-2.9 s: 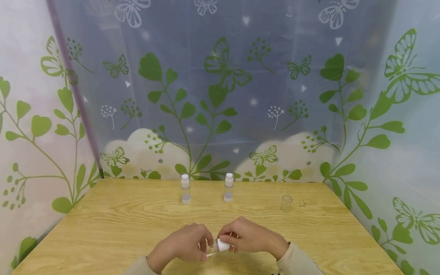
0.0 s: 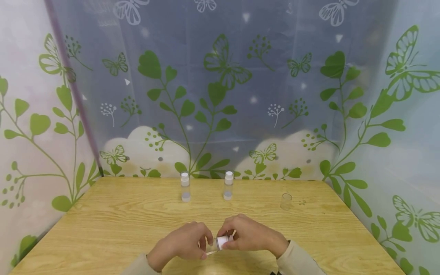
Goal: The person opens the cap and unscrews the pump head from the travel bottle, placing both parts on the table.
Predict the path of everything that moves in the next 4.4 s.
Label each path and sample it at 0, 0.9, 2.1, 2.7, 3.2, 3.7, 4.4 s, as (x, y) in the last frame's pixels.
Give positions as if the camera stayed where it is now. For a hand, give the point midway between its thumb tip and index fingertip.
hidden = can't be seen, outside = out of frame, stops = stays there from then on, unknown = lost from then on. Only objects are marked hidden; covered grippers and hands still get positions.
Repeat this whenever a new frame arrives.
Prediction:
right hand: (220, 238) (219, 233) (220, 237) (220, 228) (219, 233) stops

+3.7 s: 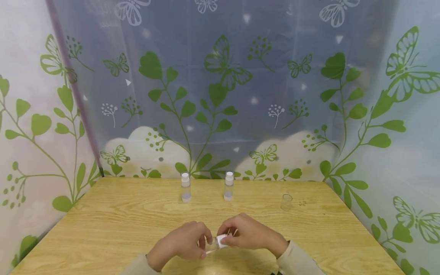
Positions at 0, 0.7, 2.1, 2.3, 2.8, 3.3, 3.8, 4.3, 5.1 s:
white pump head: (223, 241) (223, 240) (224, 240) (224, 240) (227, 237) (235, 229) (242, 229) (251, 222) (256, 208)
right hand: (220, 235) (220, 236) (220, 236) (220, 236) (223, 234) (232, 227) (238, 228) (245, 221) (250, 203)

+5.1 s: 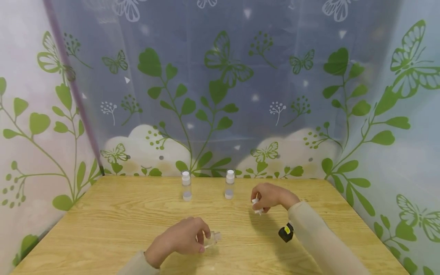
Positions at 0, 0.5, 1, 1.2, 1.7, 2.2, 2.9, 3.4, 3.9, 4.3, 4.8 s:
white pump head: (257, 206) (260, 205) (264, 205) (266, 204) stops
right hand: (251, 202) (252, 200) (256, 199) (259, 199) (261, 199) (264, 201) (264, 200) (262, 200) (261, 198) (262, 192) (267, 207)

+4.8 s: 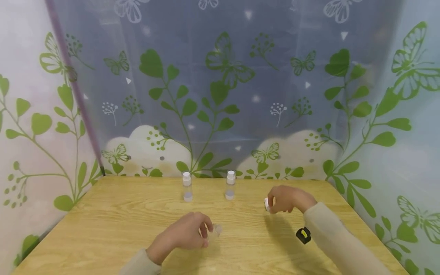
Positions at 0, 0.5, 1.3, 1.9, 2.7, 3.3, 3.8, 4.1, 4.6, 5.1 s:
clear travel bottle body: (212, 233) (226, 218) (244, 206) (249, 200) stops
left hand: (211, 234) (228, 218) (242, 205) (246, 195) (247, 195) (248, 197) (251, 196) (244, 195) (225, 189) (230, 189)
right hand: (268, 207) (271, 219) (275, 222) (275, 224) (275, 226) (274, 225) (269, 222) stops

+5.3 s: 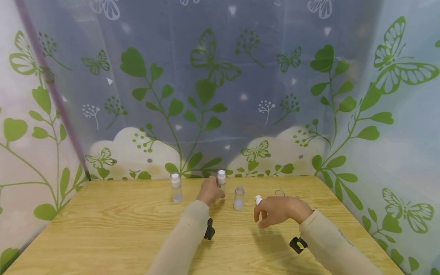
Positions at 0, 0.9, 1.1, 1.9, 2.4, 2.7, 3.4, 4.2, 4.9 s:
clear travel bottle with white pump: (221, 186) (210, 200) (210, 206) (215, 237) (212, 241) (215, 243) stops
clear plastic cap: (221, 176) (217, 189) (220, 195) (227, 228) (227, 233) stops
left hand: (222, 189) (208, 204) (208, 211) (209, 238) (209, 244) (215, 241) (218, 240) (216, 243) (214, 243)
right hand: (256, 221) (243, 219) (242, 220) (227, 224) (221, 232) stops

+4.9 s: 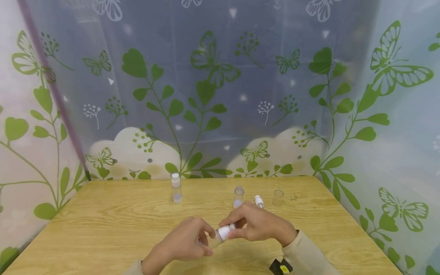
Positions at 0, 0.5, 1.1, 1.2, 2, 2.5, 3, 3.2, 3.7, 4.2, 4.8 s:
clear travel bottle with white pump: (216, 239) (214, 242) (210, 244) (209, 244) stops
clear plastic cap: (228, 231) (236, 225) (239, 224) (242, 221) (262, 208) (272, 206) (279, 206) (281, 207) (283, 211) (283, 213) (284, 214)
left hand: (214, 241) (210, 246) (206, 247) stops
right hand: (223, 229) (234, 220) (237, 220) (239, 219) (257, 208) (268, 206) (277, 207) (279, 208) (281, 210) (282, 212) (282, 214)

